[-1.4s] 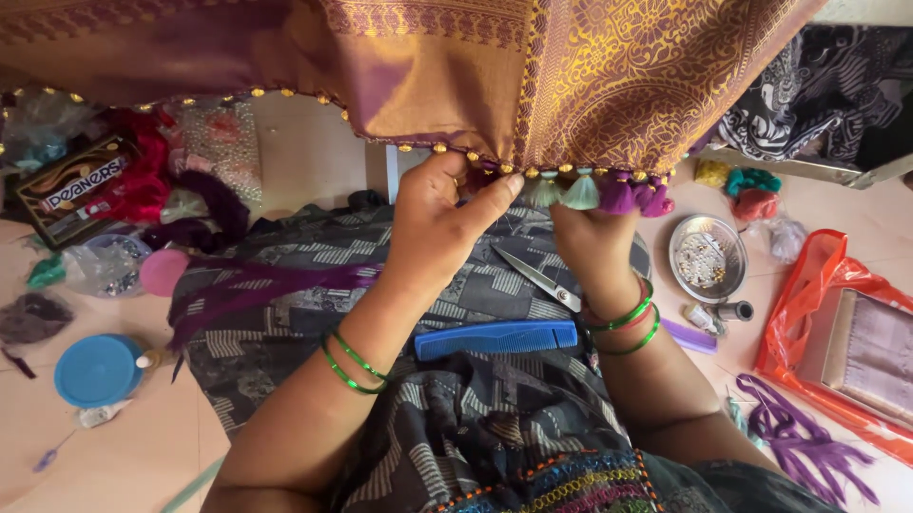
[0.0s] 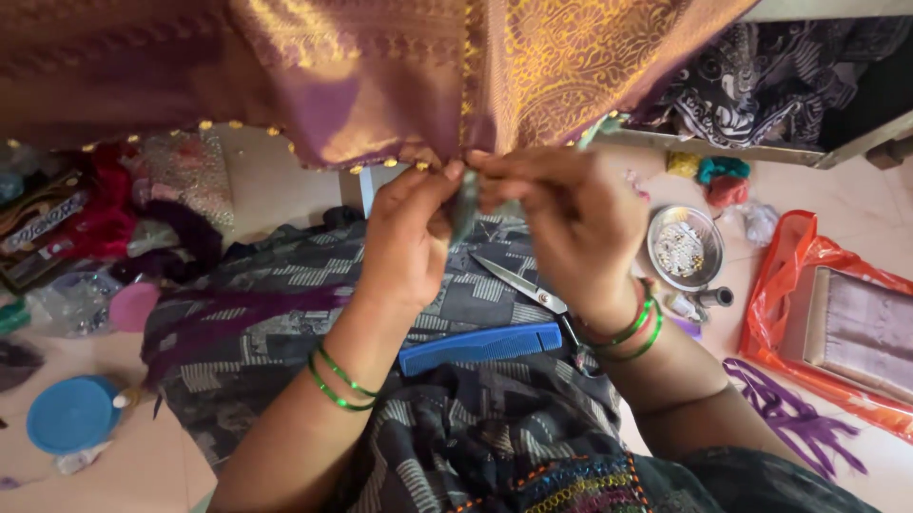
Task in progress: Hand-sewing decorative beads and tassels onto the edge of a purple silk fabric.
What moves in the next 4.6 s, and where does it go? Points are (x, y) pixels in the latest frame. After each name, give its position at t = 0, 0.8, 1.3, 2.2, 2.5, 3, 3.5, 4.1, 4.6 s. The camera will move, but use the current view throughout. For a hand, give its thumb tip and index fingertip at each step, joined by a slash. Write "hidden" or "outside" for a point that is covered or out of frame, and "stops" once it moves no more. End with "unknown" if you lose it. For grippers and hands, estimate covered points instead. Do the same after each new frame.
blue plastic comb: (479, 346) (479, 346) (479, 346) (479, 346) (480, 355) (508, 169) (610, 247) (573, 180) (582, 172)
purple and gold silk fabric: (428, 78) (425, 80) (420, 80) (455, 120) (466, 130) (422, 92) (419, 94) (423, 91) (425, 81)
mint green thread bundle: (465, 204) (578, 154) (463, 197) (483, 229) (452, 220) (458, 194) (449, 194) (450, 222) (452, 225)
left hand: (449, 169)/(455, 183) (471, 184)/(480, 181) (460, 194)/(477, 194) (480, 172)/(488, 185) (479, 175)/(485, 189) (474, 150)/(485, 167) (470, 147)/(485, 162) (468, 156)/(484, 169) (470, 159)/(485, 173)
right hand: (514, 165)/(517, 157) (831, 130)/(758, 89) (526, 216)/(478, 199) (502, 224)/(485, 236) (491, 363)/(481, 335) (478, 180)/(478, 179) (607, 241)/(606, 236) (551, 194)/(530, 171) (547, 195)/(532, 174)

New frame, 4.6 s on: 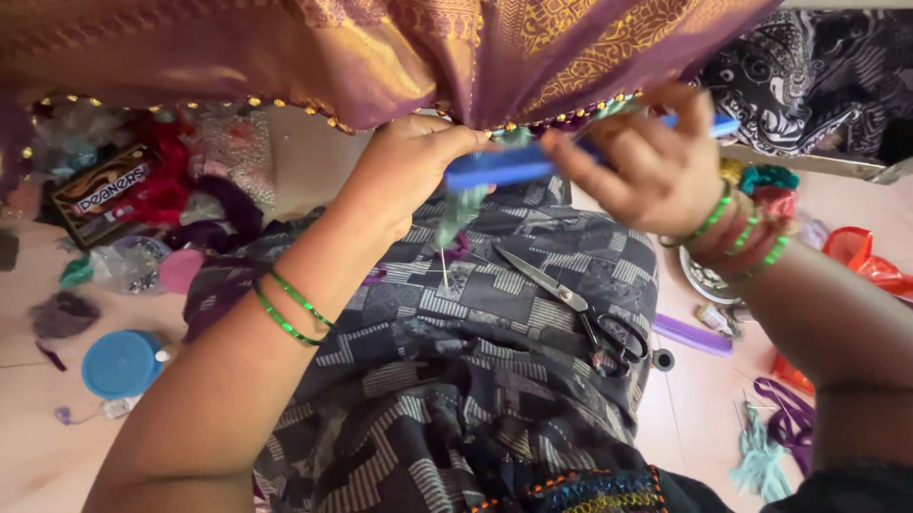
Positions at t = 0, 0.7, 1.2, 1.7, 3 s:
blue plastic comb: (588, 151) (603, 264) (610, 245) (452, 366) (452, 366)
purple and gold silk fabric: (435, 57) (444, 67) (427, 72) (434, 58) (406, 12)
mint green thread bundle: (459, 208) (467, 211) (478, 205) (468, 177) hidden
left hand: (480, 140)/(495, 156) (485, 157)/(500, 165) (473, 166)/(490, 175) (469, 196)/(482, 199) (495, 193)/(502, 186)
right hand: (558, 179)/(541, 155) (582, 252)/(580, 243) (586, 236)/(612, 222) (509, 194)/(495, 180) unknown

